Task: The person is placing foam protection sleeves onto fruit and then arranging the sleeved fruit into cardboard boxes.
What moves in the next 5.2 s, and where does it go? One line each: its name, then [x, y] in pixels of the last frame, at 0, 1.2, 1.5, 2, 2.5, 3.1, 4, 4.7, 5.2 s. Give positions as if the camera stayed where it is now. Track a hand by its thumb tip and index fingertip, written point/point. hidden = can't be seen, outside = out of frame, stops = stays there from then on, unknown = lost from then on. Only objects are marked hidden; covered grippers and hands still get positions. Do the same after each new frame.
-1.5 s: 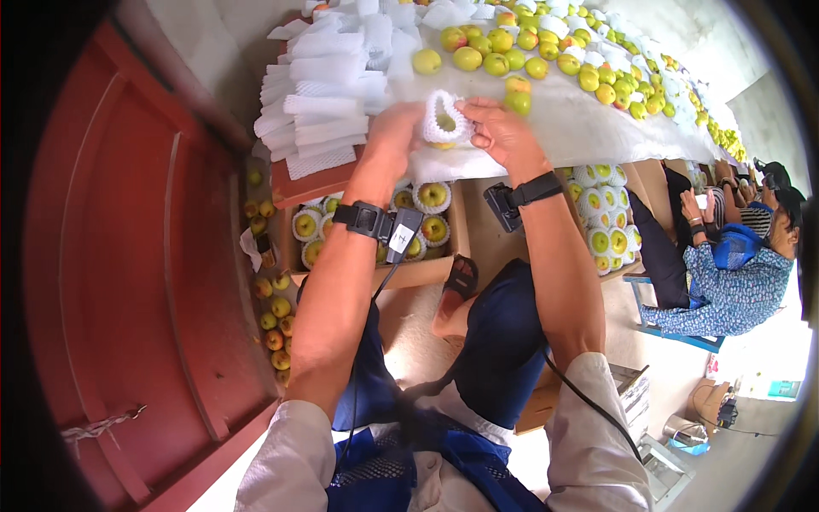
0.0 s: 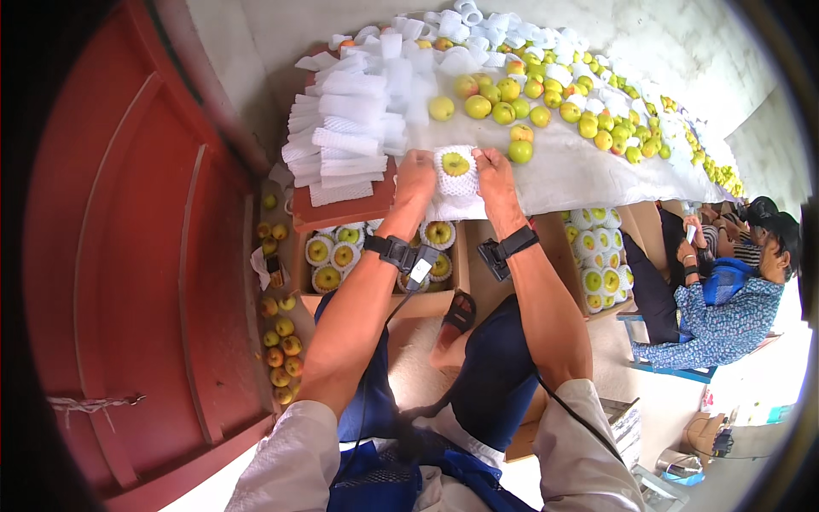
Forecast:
yellow-green apple with red blush: [456, 165] [449, 155] [453, 157] [455, 151] [453, 153] [459, 155] [460, 154] [436, 157] [426, 199]
white foam net sleeve: [457, 177] [449, 170] [454, 171] [455, 166] [454, 166] [460, 164] [461, 162] [437, 163] [423, 204]
left hand: [428, 157]/[430, 159] [412, 138]/[423, 144] [417, 144]/[429, 146] [416, 142]/[428, 145] [412, 142]/[426, 149] [444, 140]/[459, 149] [445, 141]/[455, 149] [426, 142]/[425, 153] [428, 181]/[410, 182]
right hand: [476, 152]/[473, 162] [479, 139]/[464, 142] [486, 142]/[471, 139] [484, 137]/[473, 131] [484, 133]/[475, 133] [488, 130]/[482, 130] [502, 138]/[491, 138] [472, 148]/[478, 137] [422, 222]/[420, 169]

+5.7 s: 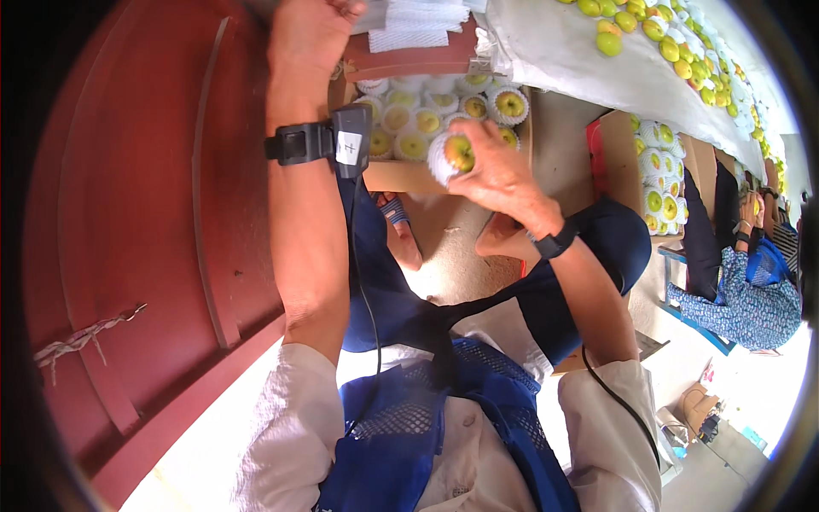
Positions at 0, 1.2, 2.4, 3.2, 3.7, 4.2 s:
yellow-green apple with red blush: [457, 154] [462, 111] [470, 109] [479, 98] hidden hidden
white foam net sleeve: [448, 159] [457, 113] [464, 110] [476, 103] hidden hidden
left hand: outside outside outside outside [681, 431]/[711, 428] [700, 451]/[727, 437]
right hand: [456, 179]/[457, 129] [461, 125]/[462, 93] [471, 123]/[479, 95] [465, 48]/[461, 48] [429, 59]/[425, 58] [439, 49]/[434, 50]

